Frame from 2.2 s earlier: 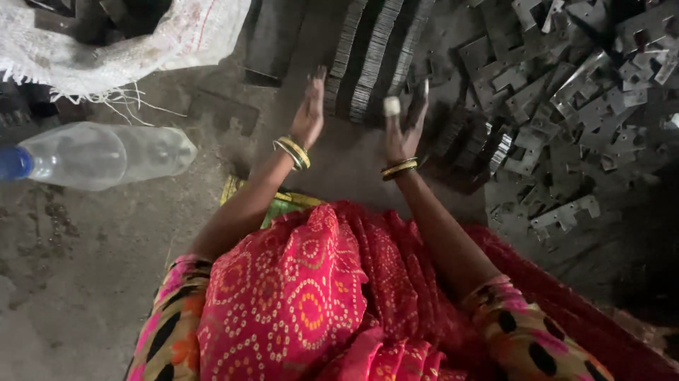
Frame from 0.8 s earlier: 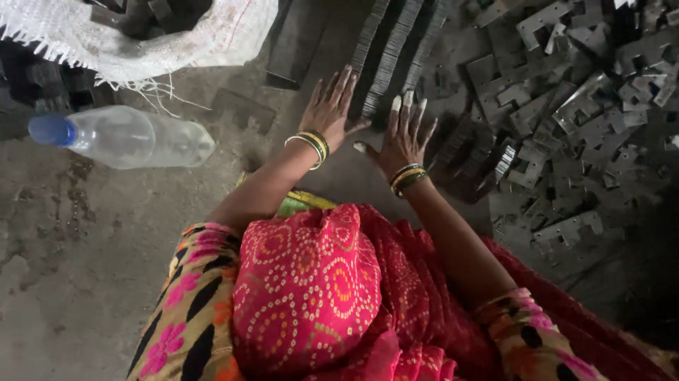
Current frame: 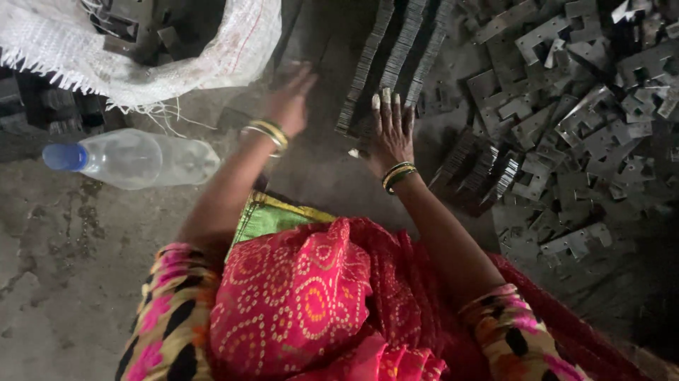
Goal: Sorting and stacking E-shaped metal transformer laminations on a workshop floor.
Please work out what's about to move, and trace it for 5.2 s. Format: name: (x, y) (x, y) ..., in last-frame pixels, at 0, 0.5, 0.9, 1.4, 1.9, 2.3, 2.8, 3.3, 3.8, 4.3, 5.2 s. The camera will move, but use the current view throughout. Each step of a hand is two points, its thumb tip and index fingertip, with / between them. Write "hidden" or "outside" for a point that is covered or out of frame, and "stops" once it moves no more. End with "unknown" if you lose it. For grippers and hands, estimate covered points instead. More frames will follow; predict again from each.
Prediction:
long flat metal strip: (306, 37) (344, 5) (395, 21) (416, 26) (432, 26) (438, 30) (432, 48) (430, 65) (432, 78) (426, 83) (417, 64)
left hand: (302, 104)/(313, 76) (323, 79)/(325, 68) (360, 143)/(379, 132) (378, 150)/(395, 137) (378, 151)/(398, 143) (382, 147)/(399, 142) (374, 149)/(388, 143) (371, 151)/(383, 148) (371, 149)/(380, 151) (375, 153)/(387, 143) (374, 157)/(382, 150)
right hand: (357, 148)/(379, 95) (355, 149)/(381, 93) (381, 178)/(417, 121) (405, 116)/(414, 125) (411, 104)/(415, 104) (413, 101)/(414, 104) (508, 153)/(504, 124) (510, 173)/(525, 132) (519, 173)/(516, 152) (487, 179)/(511, 141) (475, 167)/(477, 160)

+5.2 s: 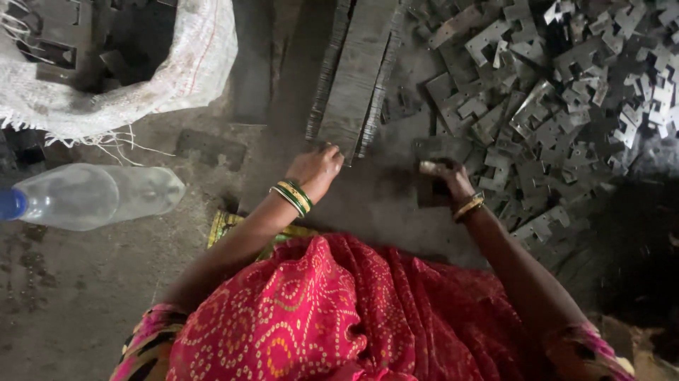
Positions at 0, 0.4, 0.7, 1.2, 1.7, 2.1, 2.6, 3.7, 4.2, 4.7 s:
long flat metal strip: (356, 70) (359, 55) (359, 43) (351, 55) (326, 58) stops
short stack of E-shaped laminations: (437, 171) (364, 83) (358, 86) outside outside stops
small handful of metal laminations: hidden hidden hidden hidden hidden hidden (461, 175) (449, 156) (443, 166) (447, 147)
left hand: (329, 166)/(337, 157) (333, 171)/(338, 162) (331, 167)/(331, 157) (333, 161)/(331, 150) (337, 158)/(334, 139) (418, 155)/(415, 142) (462, 173)/(458, 167) (453, 163)/(450, 163) (455, 173)/(447, 162) (452, 149)/(435, 127)
right hand: (430, 162)/(432, 154) (349, 110)/(363, 46) (344, 115)/(355, 55) outside unknown

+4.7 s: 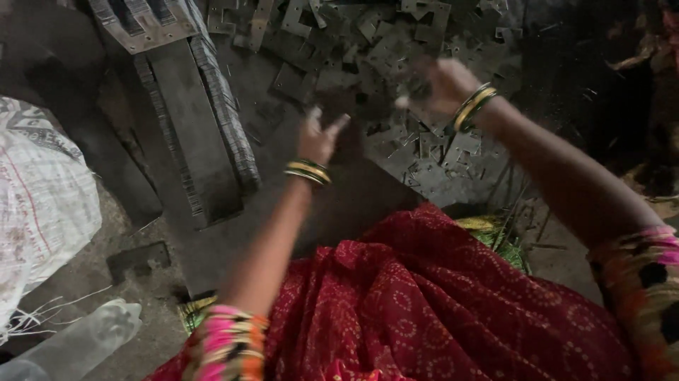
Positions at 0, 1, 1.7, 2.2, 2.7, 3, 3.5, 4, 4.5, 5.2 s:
white woven sack of metal pieces: (36, 201) (36, 201) outside outside outside outside (22, 259) outside (74, 221) (9, 252)

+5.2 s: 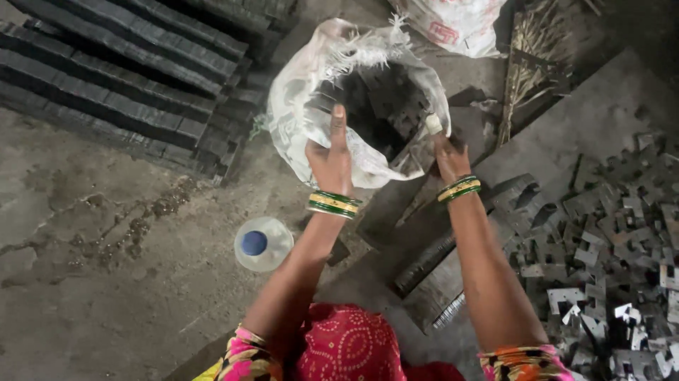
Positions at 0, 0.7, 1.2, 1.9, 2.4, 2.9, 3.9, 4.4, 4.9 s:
white woven sack of metal pieces: (359, 104) (627, 250) stops
gathered bunch of E-shaped laminations: hidden hidden hidden (482, 351) (457, 331) (434, 293) (440, 285) (457, 290) (452, 295)
left hand: (338, 111)/(340, 134) (486, 205)/(465, 207) (511, 319)/(517, 300) (474, 337)/(484, 336) (471, 314)/(455, 300) (436, 297)/(441, 283) (453, 259)/(437, 265) (469, 268)/(461, 275) (439, 309)/(460, 286)
right hand: (439, 137)/(439, 131) (560, 337)/(571, 320) outside outside/(516, 374) outside/(520, 368) (487, 342)/(494, 337) (491, 309)/(504, 290) (496, 307)/(507, 293) (476, 330)/(495, 316)

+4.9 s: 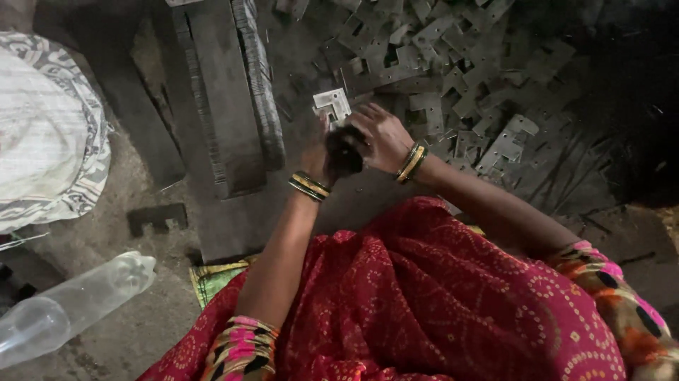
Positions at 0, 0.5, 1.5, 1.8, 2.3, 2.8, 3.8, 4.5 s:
gathered bunch of E-shaped laminations: (337, 125) (333, 132) (335, 137) (330, 136) (350, 139) (357, 146) (369, 148) (373, 128)
left hand: (347, 146)/(330, 112) (326, 132)/(328, 116) (326, 143)/(340, 140) (315, 126)/(332, 125) (337, 122)/(358, 126) (347, 133)/(351, 132) (359, 127)/(377, 134) (361, 111)/(361, 106)
right hand: (353, 146)/(346, 118) (385, 126)/(382, 109) (366, 85)/(364, 65) (384, 96)/(378, 74) (413, 96)/(403, 70) (467, 54)/(443, 13) (530, 37)/(543, 27) (485, 88)/(488, 87)

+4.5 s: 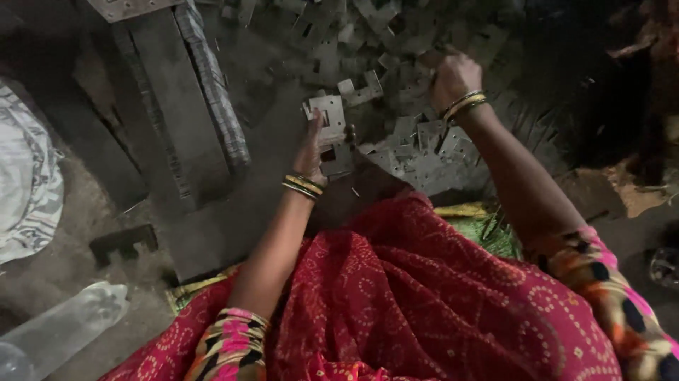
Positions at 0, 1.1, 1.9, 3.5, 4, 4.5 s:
gathered bunch of E-shaped laminations: (331, 133) (321, 147) (309, 146) (316, 137) (332, 133) (332, 135)
left hand: (315, 118)/(317, 111) (292, 129)/(293, 115) (265, 131)/(308, 129) (294, 112)/(308, 104) (310, 138)/(308, 100) (283, 117)/(308, 104)
right hand: (436, 83)/(438, 82) (363, 102)/(345, 87) (374, 107)/(370, 79) (413, 112)/(417, 110) (390, 107)/(406, 76) (410, 89)/(410, 72)

